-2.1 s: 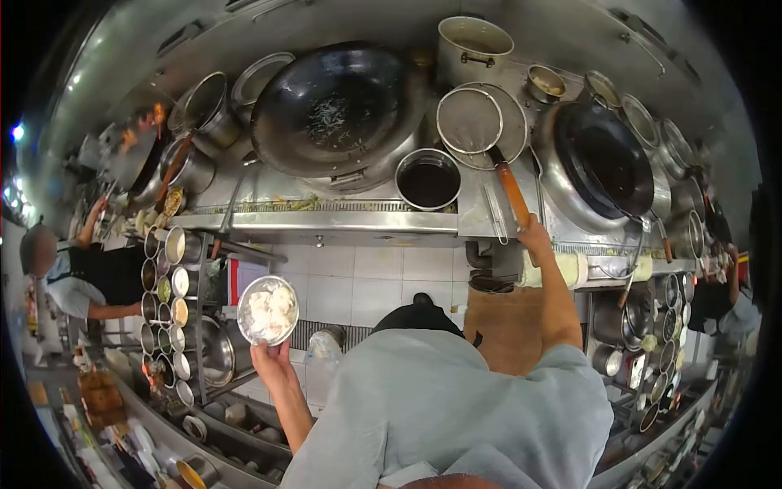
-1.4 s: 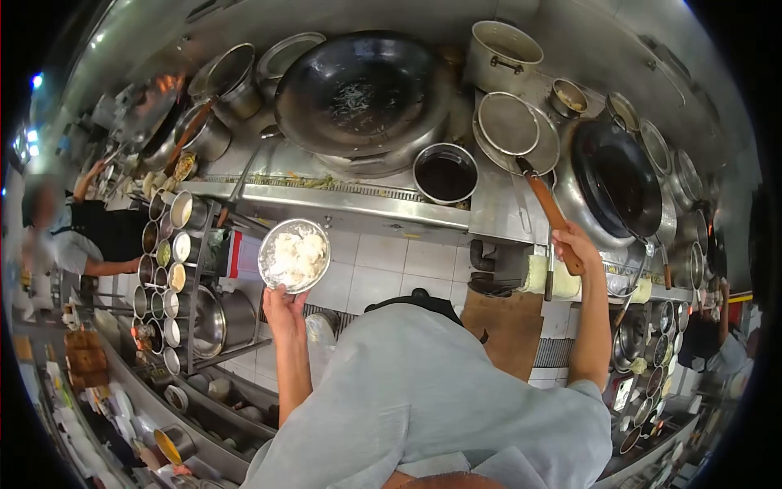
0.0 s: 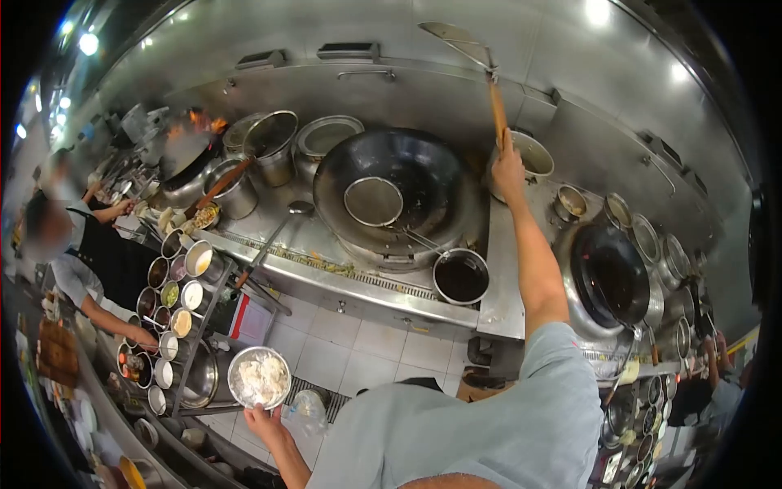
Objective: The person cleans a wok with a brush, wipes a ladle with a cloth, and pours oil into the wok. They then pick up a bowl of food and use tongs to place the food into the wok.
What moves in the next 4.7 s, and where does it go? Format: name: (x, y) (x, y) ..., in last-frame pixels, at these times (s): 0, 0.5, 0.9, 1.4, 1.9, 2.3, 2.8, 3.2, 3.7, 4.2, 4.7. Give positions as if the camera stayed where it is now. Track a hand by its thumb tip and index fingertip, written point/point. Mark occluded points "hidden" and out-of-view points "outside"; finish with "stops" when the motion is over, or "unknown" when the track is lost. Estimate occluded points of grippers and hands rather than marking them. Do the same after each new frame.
metal bowl of floured food: (259, 378) (283, 371) (313, 353) (316, 353) (311, 364) (384, 346) (488, 406) (420, 415) (368, 376) (449, 361) (502, 374)
large wooden-handled strainer: (470, 51) (506, 61) (457, 118) (419, 180) (416, 200) (420, 203) (420, 203) (420, 203) (441, 161) (666, 266) (661, 301)
left hand: (258, 405)/(252, 397) (281, 398)/(275, 391) (307, 380)/(300, 371) (309, 380)/(302, 369) (301, 389)/(296, 378) (359, 362)/(361, 353) (464, 420)/(464, 420) (402, 437)/(401, 437) (353, 397)/(353, 392) (431, 382)/(428, 371) (488, 394)/(486, 386)
right hand: (498, 155)/(508, 130) (511, 109)/(507, 106) (493, 187)/(492, 176) (458, 224)/(452, 222) (483, 284)/(484, 274) (481, 456)/(484, 453) (500, 458)/(498, 457) (497, 270)/(485, 273) (480, 239)/(475, 233) (644, 345)/(649, 336) (670, 360)/(670, 353)

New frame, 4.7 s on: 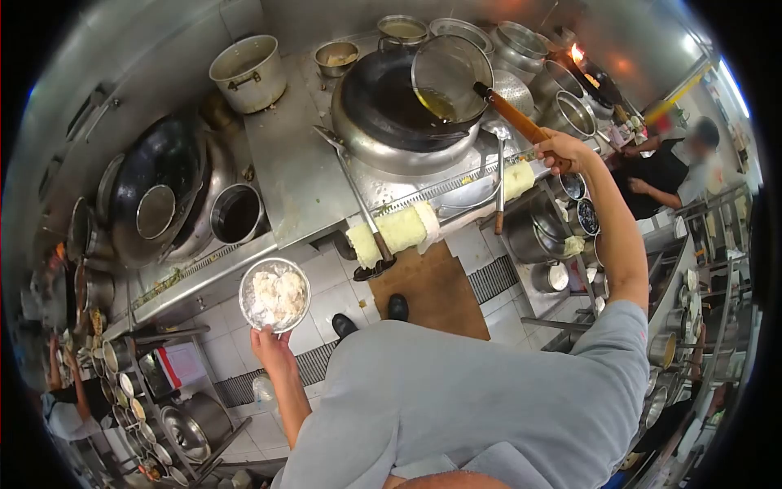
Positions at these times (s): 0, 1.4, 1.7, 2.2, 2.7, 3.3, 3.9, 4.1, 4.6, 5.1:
metal bowl of floured food: (274, 296) (225, 314) (212, 320) (213, 372) (209, 378) (208, 364) (208, 357) (205, 357) (218, 360) (209, 352)
large wooden-handled strainer: (464, 83) (310, 7) (175, 72) (143, 190) (163, 190) stops
small wire-handled mesh strainer: (155, 211) (155, 211) (155, 211) (155, 211) (155, 211) (180, 187) (159, 156) (161, 168) (152, 158) (243, 82)
left hand: (267, 326)/(264, 317) (231, 342)/(228, 337) (219, 348)/(216, 343) (223, 394)/(220, 391) (219, 400)/(215, 398) (216, 386)/(216, 390) (216, 379)/(216, 379) (211, 378)/(210, 377) (226, 384)/(223, 381) (215, 375)/(212, 373)
right hand: (537, 149)/(533, 139) (350, 69)/(349, 45) (233, 127)/(232, 109) (198, 192)/(181, 184) (181, 176)/(176, 173) (194, 120)/(194, 109) (215, 137)/(208, 134) (201, 154)/(195, 151) (180, 141)/(174, 136) (271, 174)/(273, 171)

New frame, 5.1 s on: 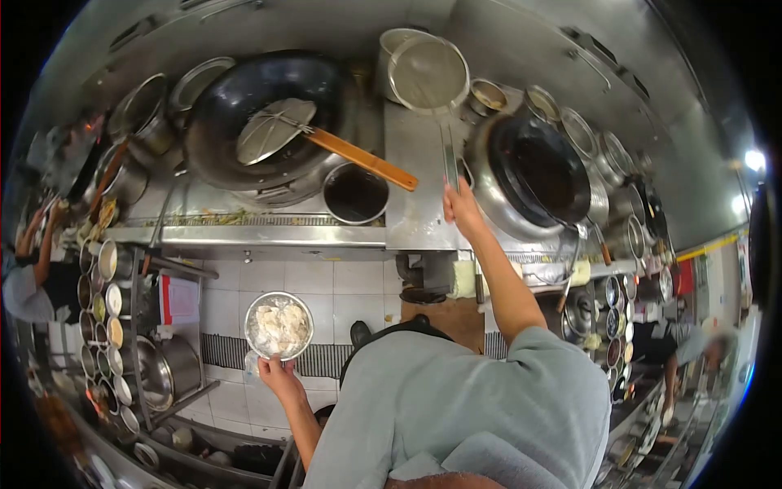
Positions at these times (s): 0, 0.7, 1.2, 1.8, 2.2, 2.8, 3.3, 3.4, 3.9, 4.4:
metal bowl of floured food: (279, 326) (359, 281) (337, 313) (317, 326) (235, 340) (174, 340) (165, 302) (165, 300) (166, 286) (161, 302)
large wooden-handled strainer: (287, 130) (287, 130) (302, 91) (418, 147) (411, 143) stops
small wire-handled mesh strainer: (429, 76) (418, 144) stops
large black wok: (271, 121) (271, 121) (271, 121) (271, 121) (271, 121) (255, 102) (285, 25) (291, 24) (292, 24) (326, 39)
left hand: (276, 354)/(272, 350) (344, 308)/(343, 300) (329, 343)/(326, 340) (310, 358)/(307, 350) (235, 370)/(228, 360) (178, 366)/(176, 367) (166, 329)/(164, 328) (168, 328)/(165, 326) (165, 311)/(163, 310) (160, 327)/(157, 325)
right hand: (447, 185)/(445, 182) (437, 203)/(448, 184) (393, 187)/(393, 157) (443, 240)/(433, 237) (286, 219)/(278, 200) (228, 148)/(231, 140) outside outside outside outside

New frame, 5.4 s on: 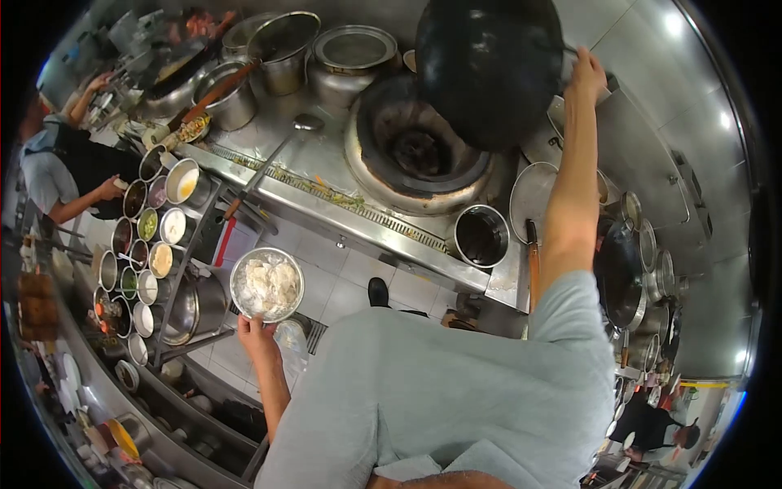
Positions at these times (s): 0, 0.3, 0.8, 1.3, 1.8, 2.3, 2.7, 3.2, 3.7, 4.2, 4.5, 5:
metal bowl of floured food: (266, 285) (255, 312) (248, 303) (251, 329) (289, 320) (406, 321) (457, 322) (383, 323) (331, 335) (321, 327) (342, 330) (385, 337)
large wooden-handled strainer: (533, 209) (533, 209) (533, 209) (533, 209) (533, 209) (533, 209) (547, 224) (521, 145) (455, 142) (454, 167) (450, 166) (444, 180)
small wire-handled mesh strainer: (542, 215) (542, 215) (542, 215) (542, 215) (542, 215) (542, 215) (558, 226) (608, 158) (360, 134) (392, 116) (448, 123) (454, 155)
large black wok: (490, 67) (448, 50) (421, 116) (425, 121) stops
left hand: (257, 315)/(254, 312) (253, 343)/(246, 333) (243, 333)/(237, 323) (248, 359)/(240, 347) (278, 349)/(271, 334) (392, 351)/(386, 337) (435, 347)/(436, 340) (367, 351)/(365, 340) (319, 361)/(317, 360) (307, 353)/(304, 353) (325, 354)/(323, 353) (360, 354)/(362, 346)
right hand: (580, 45)/(579, 50) outside (401, 192)/(410, 194) (396, 208)/(402, 206) (508, 263)/(517, 251) (545, 295)/(530, 295) (565, 293)/(552, 278) (540, 272)/(539, 249) (468, 235)/(483, 206) (471, 223)/(467, 203) (489, 210)/(496, 191) (495, 281)/(490, 266)

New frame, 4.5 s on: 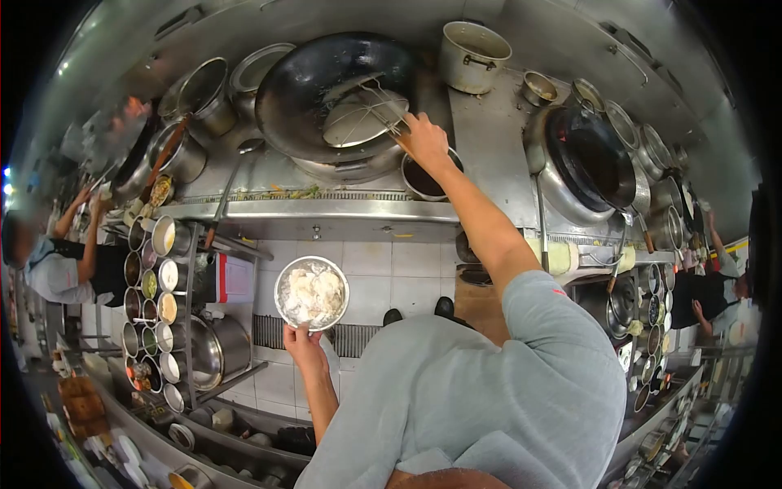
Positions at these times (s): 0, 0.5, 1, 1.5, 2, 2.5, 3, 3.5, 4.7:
metal bowl of floured food: (312, 293) (358, 290) (533, 283) (594, 358) (648, 362) (669, 345) (639, 340) (639, 335) (629, 342)
small wire-handled mesh strainer: (353, 87) (373, 110) stops
left hand: (304, 322)/(302, 321) (339, 313)/(338, 305) (507, 300)/(509, 288) (590, 358)/(591, 349) (643, 352)/(644, 350) (666, 336)/(666, 333) (639, 341)/(636, 333) (638, 333)/(637, 329) (636, 344)/(629, 336)
right hand: (409, 135)/(407, 116) (451, 199)/(444, 190) (501, 377)/(503, 368) (519, 422)/(523, 419) (547, 421)/(549, 418) (623, 394)/(625, 391) (588, 409)/(585, 409) (623, 424)/(619, 425) (642, 399)/(639, 402)

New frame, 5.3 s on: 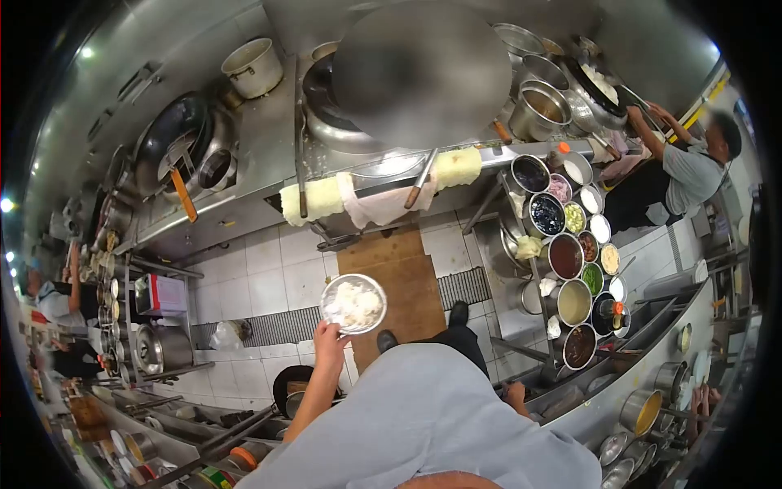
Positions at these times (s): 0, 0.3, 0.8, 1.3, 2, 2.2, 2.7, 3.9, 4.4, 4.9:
metal bowl of floured food: (353, 304) (283, 302) (271, 257) (263, 245) (259, 253) (256, 253) (250, 223) (250, 202) (286, 190) (319, 180)
black-handled metal tongs: (562, 295) (508, 251) (449, 57) (318, 104) (320, 102) (317, 101) (302, 131) (255, 140) (312, 167) hidden
left hand: (339, 326)/(340, 316) (276, 326)/(273, 319) (267, 282)/(261, 275) (260, 269)/(253, 262) (254, 278)/(249, 270) (251, 277)/(247, 270) (243, 249)/(242, 247) (242, 226)/(243, 222) (269, 213)/(273, 197) (281, 184)/(303, 170)
right hand: (502, 388)/(511, 386) (513, 276)/(523, 276) (451, 77)/(452, 66) (354, 110)/(354, 104) (357, 111)/(354, 104) (354, 109)/(351, 105) (322, 158)/(326, 140) (290, 127)/(270, 112) (333, 192)/(335, 175) (322, 223)/(334, 211)

